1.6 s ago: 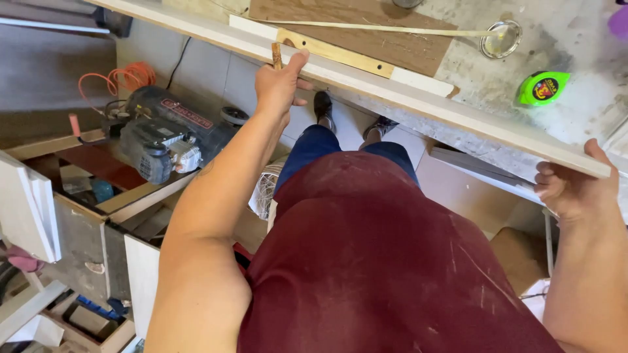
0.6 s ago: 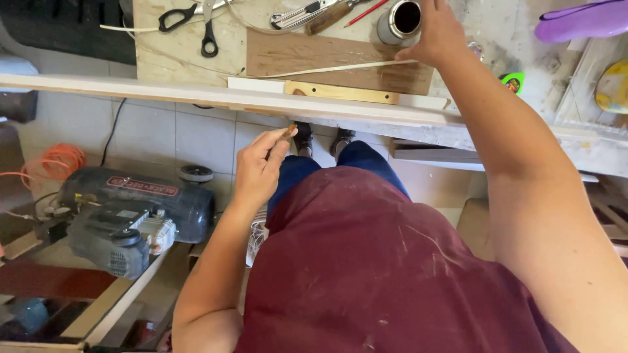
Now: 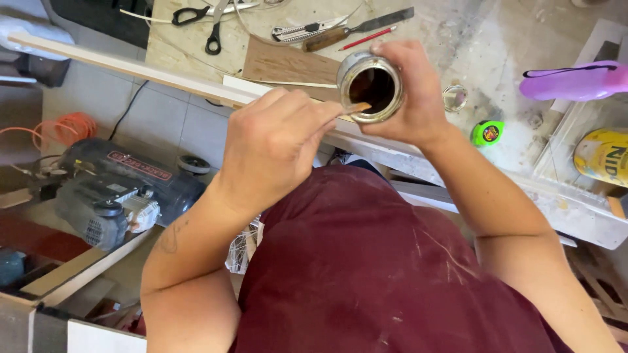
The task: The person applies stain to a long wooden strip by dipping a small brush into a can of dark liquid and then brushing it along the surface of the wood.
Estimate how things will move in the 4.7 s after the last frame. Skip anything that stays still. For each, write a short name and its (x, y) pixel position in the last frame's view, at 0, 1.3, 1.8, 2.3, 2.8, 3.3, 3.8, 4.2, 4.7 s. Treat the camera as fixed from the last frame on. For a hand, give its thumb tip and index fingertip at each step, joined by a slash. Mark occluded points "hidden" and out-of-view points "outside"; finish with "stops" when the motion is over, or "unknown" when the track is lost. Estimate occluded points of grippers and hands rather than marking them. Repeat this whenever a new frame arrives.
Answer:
small wooden applicator brush: (351, 109) hidden hidden (44, 65) (56, 66) (39, 62) (76, 69) (63, 67) (43, 70)
open metal can of dark liquid: (369, 86) (168, 90) (118, 85) (198, 73) (207, 70) (206, 69) (201, 69) (202, 71) (203, 74)
left hand: (331, 113)/(337, 113) outside unknown
right hand: (355, 108)/(377, 53) (171, 125)/(158, 63) (121, 114)/(111, 56) (194, 95)/(212, 46) (204, 91)/(221, 46) (205, 90)/(219, 44) (197, 92)/(216, 45) (197, 94)/(217, 46) (198, 96)/(218, 50)

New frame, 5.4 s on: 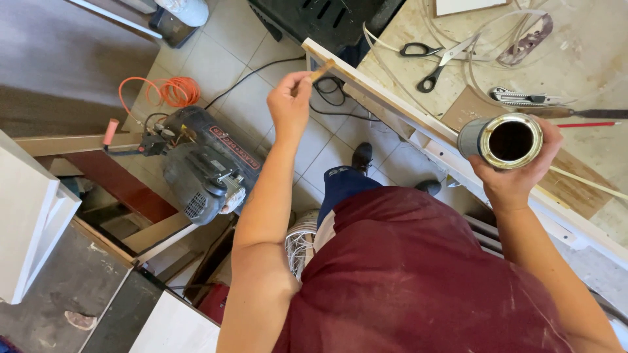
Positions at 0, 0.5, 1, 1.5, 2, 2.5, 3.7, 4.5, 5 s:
small wooden applicator brush: (319, 73) (281, 56) (331, 85) (292, 61) (495, 147) (577, 163) outside (375, 115) (355, 103)
open metal can of dark liquid: (502, 140) (501, 140) (500, 141) (500, 142) (497, 146) (538, 164) (532, 166) (535, 156) (533, 159)
left hand: (304, 80)/(311, 75) (275, 69)/(281, 63) (320, 90)/(325, 84) (290, 74)/(293, 67) (479, 139)/(475, 147) (562, 155)/(557, 160) outside/(593, 154) (366, 127)/(370, 118) (349, 117)/(353, 107)
right hand: (473, 154)/(532, 124) (474, 152)/(528, 125) (471, 152)/(528, 123) (473, 151)/(526, 124) (465, 159)/(525, 123) (495, 172)/(564, 140) (497, 182)/(557, 144) (497, 174)/(562, 132) (496, 176)/(560, 137)

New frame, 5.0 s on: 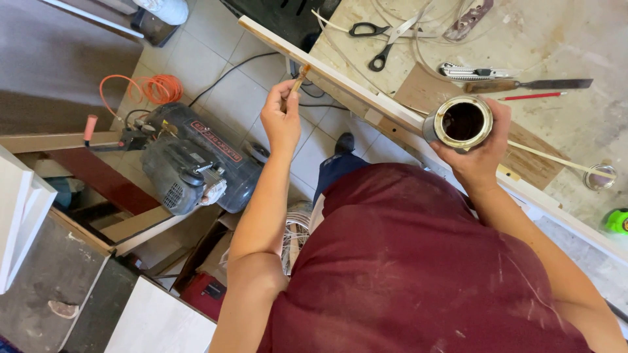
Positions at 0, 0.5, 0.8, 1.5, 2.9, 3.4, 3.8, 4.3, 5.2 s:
small wooden applicator brush: (298, 80) (294, 77) (300, 79) (276, 63) (258, 51) (286, 71) (346, 101) (368, 115) (336, 96)
open metal can of dark liquid: (459, 124) (458, 123) (459, 124) (460, 124) (461, 123) (461, 123) (462, 124) (491, 136) (490, 139)
left hand: (294, 95)/(296, 85) (288, 88)/(292, 78) (291, 88)/(298, 79) (268, 77)/(275, 65) (249, 68)/(256, 53) (278, 81)/(283, 71) (329, 111)/(338, 102) (354, 125)/(360, 118) (328, 108)/(334, 101)
right hand: (428, 142)/(481, 99) (428, 142)/(480, 101) (432, 141)/(479, 104) (432, 140)/(481, 103) (434, 139)/(483, 104) (433, 140)/(482, 104) (435, 141)/(483, 104) (462, 154)/(515, 117) (463, 156)/(513, 121)

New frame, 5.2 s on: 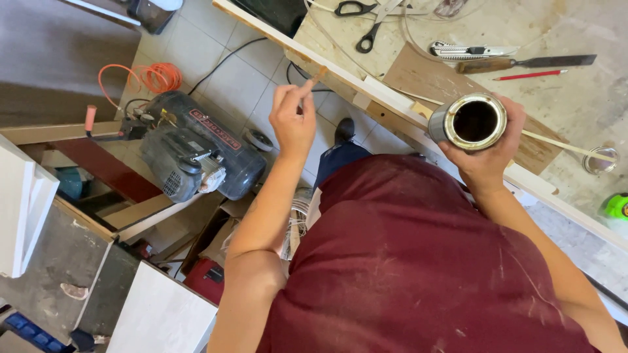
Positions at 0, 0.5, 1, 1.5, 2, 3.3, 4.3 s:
small wooden applicator brush: (314, 79) (329, 89) (300, 51) (345, 89) (295, 69) (356, 109) (297, 64)
left hand: (307, 92)/(312, 85) (315, 95)/(324, 88) (297, 64)/(297, 43) (342, 100)/(337, 75) (300, 84)/(285, 62) (341, 105)/(347, 89) (293, 78)/(285, 57)

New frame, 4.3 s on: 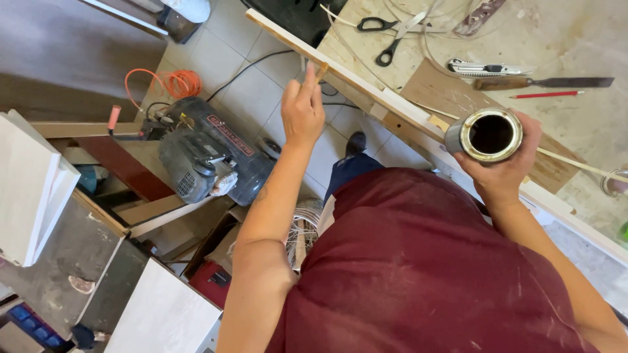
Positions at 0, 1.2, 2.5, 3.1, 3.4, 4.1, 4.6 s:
small wooden applicator brush: (320, 74) (356, 112) (556, 178) (588, 199) (606, 210) (372, 125) (374, 118)
open metal can of dark liquid: (486, 135) (520, 150) (538, 180) (589, 203) (584, 207) (569, 186) (572, 181)
left hand: (315, 87)/(310, 66) (353, 124)/(352, 106) (507, 178)/(529, 176) (554, 197)/(556, 200) (594, 201)/(581, 200) (384, 141)/(373, 114) (365, 130)/(370, 118)
right hand: (455, 150)/(508, 118) (491, 166)/(551, 133) (506, 190)/(558, 155) (541, 209)/(597, 178) (543, 223)/(612, 183) (534, 200)/(601, 165) (539, 196)/(605, 165)

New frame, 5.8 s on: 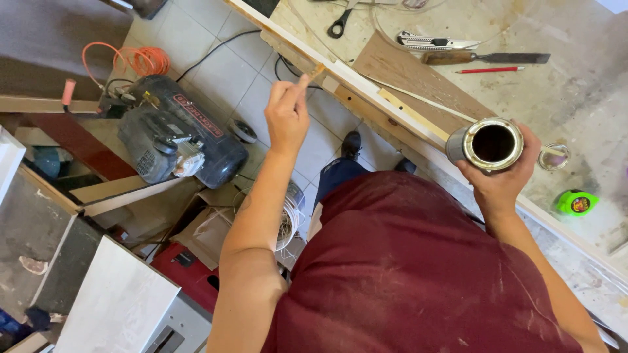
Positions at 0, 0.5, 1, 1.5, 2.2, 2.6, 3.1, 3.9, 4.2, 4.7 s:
small wooden applicator brush: (312, 76) (294, 70) (297, 63) (298, 70) (321, 80) (299, 65) (316, 77) (498, 163) (562, 170) outside
open metal can of dark liquid: (487, 144) (486, 143) (488, 144) (489, 142) (487, 144) (487, 144) (486, 145) (489, 161) (518, 177) (529, 179)
left hand: (298, 89)/(306, 76) (289, 80)/(296, 76) (291, 75)/(298, 72) (298, 84)/(302, 74) (308, 92)/(317, 82) (294, 82)/(299, 73) (302, 82)/(308, 83) (458, 162)/(485, 162) (499, 179)/(496, 178) outside
right hand: (459, 159)/(514, 127) (459, 159)/(515, 127) (460, 160)/(515, 128) (460, 159)/(517, 128) (459, 159)/(514, 127) (459, 161)/(515, 129) (457, 162)/(513, 130) (450, 176)/(515, 137) (472, 190)/(538, 151) (491, 194)/(553, 159)

